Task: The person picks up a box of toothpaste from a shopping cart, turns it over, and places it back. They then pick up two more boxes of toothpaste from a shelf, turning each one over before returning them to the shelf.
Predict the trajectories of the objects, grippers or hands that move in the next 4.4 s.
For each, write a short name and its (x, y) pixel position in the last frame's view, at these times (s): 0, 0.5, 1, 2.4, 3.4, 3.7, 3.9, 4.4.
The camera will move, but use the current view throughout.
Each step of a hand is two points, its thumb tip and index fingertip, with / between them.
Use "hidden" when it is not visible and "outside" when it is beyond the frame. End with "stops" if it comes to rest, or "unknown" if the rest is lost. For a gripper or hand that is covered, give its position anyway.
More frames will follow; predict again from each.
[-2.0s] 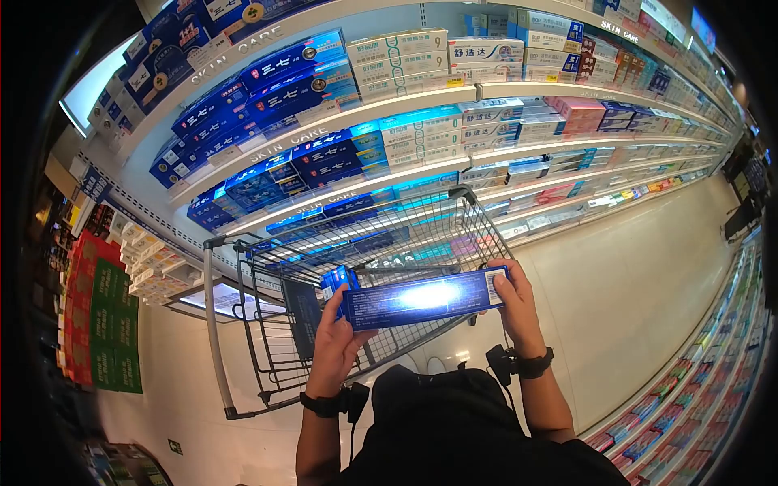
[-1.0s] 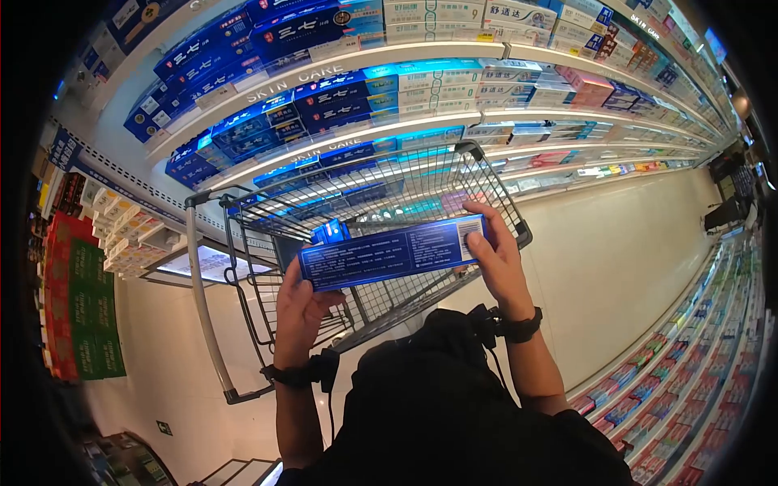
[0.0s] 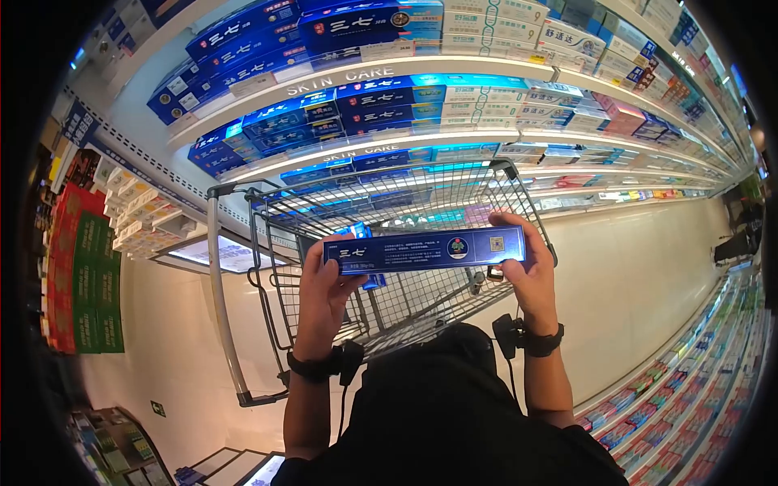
blue toothpaste box: (423, 250) (404, 265) (410, 263) (426, 269) (426, 258) (430, 260) (436, 252) (417, 244)
left hand: (327, 258)/(339, 237) (324, 284)/(319, 249) (320, 282)/(322, 243) (425, 316)/(392, 254) (370, 284)/(367, 265) (386, 281)/(396, 264) (394, 280)/(406, 264) (402, 323)/(388, 305)
right hand: (504, 265)/(506, 214) (504, 243)/(483, 224) (498, 262)/(490, 224) (490, 234)/(458, 227) (482, 260)/(494, 218) (440, 300)/(468, 225) (432, 290)/(453, 235) (416, 248)/(420, 230)

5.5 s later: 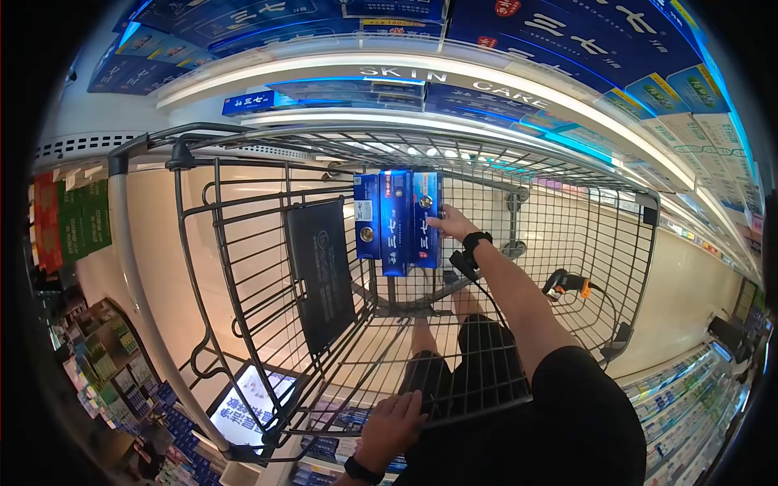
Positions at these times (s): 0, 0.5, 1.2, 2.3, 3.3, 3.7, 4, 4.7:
left hand: (425, 417)/(418, 393) (425, 418)/(419, 395) (423, 435)/(423, 413) unknown
right hand: (425, 220)/(433, 210) (425, 218)/(442, 213) (494, 333)/(501, 306) unknown

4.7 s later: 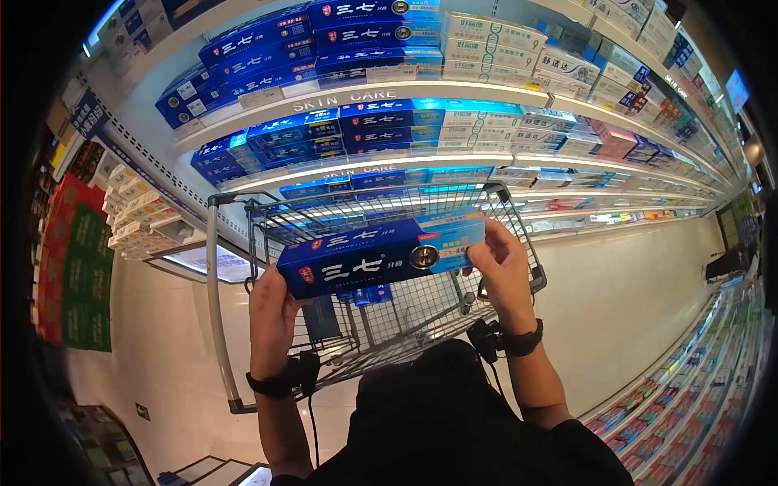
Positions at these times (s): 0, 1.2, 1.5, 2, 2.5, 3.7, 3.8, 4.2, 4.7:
blue toothpaste box: (383, 256) (371, 279) (365, 285) (366, 294) (368, 296) (412, 279) (412, 277) (407, 274) (414, 271)
left hand: (274, 270)/(295, 257) (259, 292)/(282, 279) (250, 300)/(274, 289) (251, 310)/(279, 299) (256, 309)/(282, 296) (303, 319)/(312, 289) (301, 320)/(307, 289) (299, 332)/(297, 292) (299, 329)/(307, 298)
right hand: (469, 249)/(470, 218) (474, 308)/(475, 254) (475, 323)/(474, 264) (476, 337)/(479, 277) (482, 342)/(485, 283) (521, 291)/(503, 263) (517, 289)/(499, 260) (508, 281)/(490, 253) (515, 273)/(495, 247)

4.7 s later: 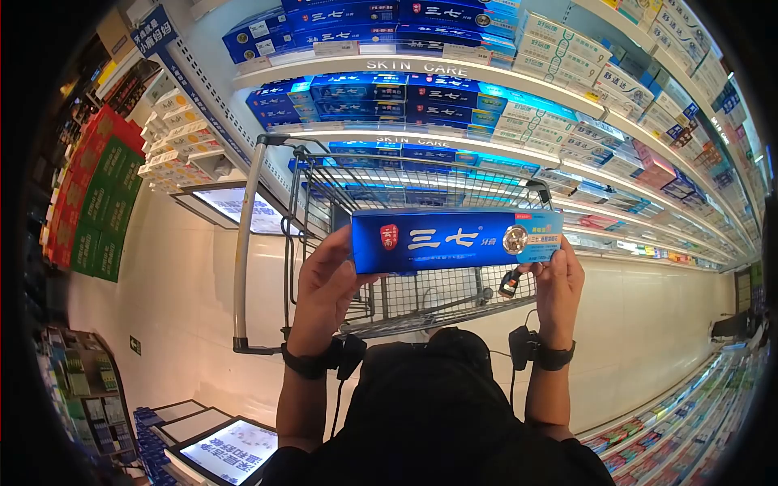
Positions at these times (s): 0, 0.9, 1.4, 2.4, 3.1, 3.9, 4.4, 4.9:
blue toothpaste box: (457, 239) (464, 241) (444, 242) (431, 254) (430, 250) (437, 253) (441, 265) (442, 259)
left hand: (351, 256)/(363, 230) (344, 247)/(360, 224) (317, 242)/(340, 221) (338, 246)/(330, 210) (324, 239)/(333, 213) (325, 246)/(356, 231) (342, 248)/(365, 227) (357, 256)/(368, 227)
right hand: (562, 250)/(544, 225) (557, 266)/(552, 233) (529, 272)/(542, 228) (511, 298)/(534, 232) (515, 276)/(526, 234) (532, 250)/(507, 239) (522, 258)/(520, 237) (517, 269)/(521, 233)

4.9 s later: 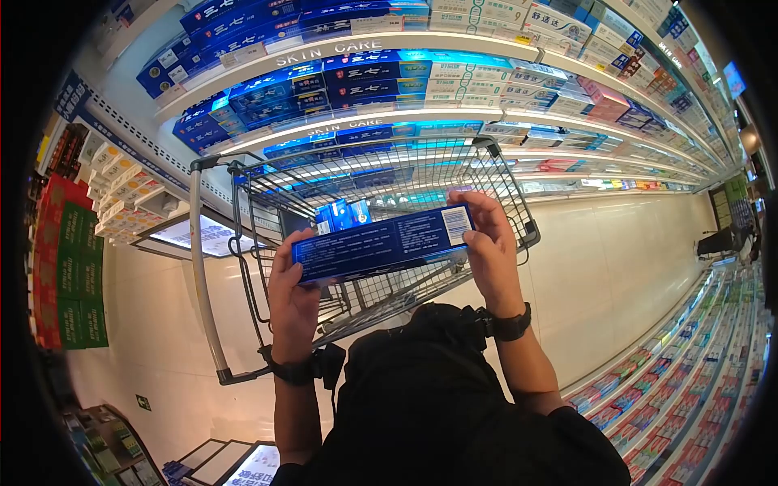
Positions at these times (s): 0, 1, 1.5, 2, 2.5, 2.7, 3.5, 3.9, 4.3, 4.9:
blue toothpaste box: (383, 245) (397, 232) (369, 208) (408, 209) (417, 211) (423, 215) (484, 232) (494, 238) (494, 245) (403, 234)
left hand: (295, 265)/(302, 231) (317, 255)/(324, 231) (323, 267)/(300, 241) (395, 314)/(420, 301) (401, 293)/(382, 251) (391, 280)/(373, 246) (414, 239)/(401, 221) (428, 251)/(411, 237) (459, 293)/(439, 265) (392, 283)/(381, 269)
right hand: (468, 237)/(464, 198) (476, 185)/(476, 154) (476, 198)/(449, 185) (418, 201)/(398, 201) (428, 197)/(406, 203) (436, 195)/(424, 195) (541, 219)/(524, 217) (551, 216)/(530, 214) (526, 206)/(506, 211) (401, 255)/(399, 257)

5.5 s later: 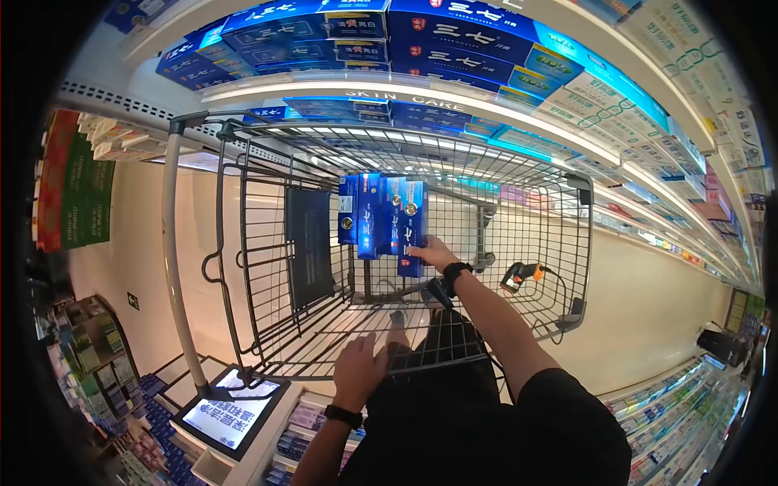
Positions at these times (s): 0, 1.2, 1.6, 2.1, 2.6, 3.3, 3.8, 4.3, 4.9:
blue toothpaste box: (413, 228) (392, 217) (392, 215) (394, 222) stops
left hand: (385, 349)/(375, 337) (376, 348)/(370, 343) (379, 348)/(372, 347) (382, 352)/(374, 340) (395, 329)/(389, 301) outside outside outside outside
right hand: (405, 249)/(408, 242) (390, 238)/(403, 232) (392, 238)/(404, 235) (432, 242)/(436, 223) (626, 101)/(618, 40) (631, 21)/(636, 5) (621, 8)/outside (639, 28)/(645, 17) (617, 9)/(624, 3)

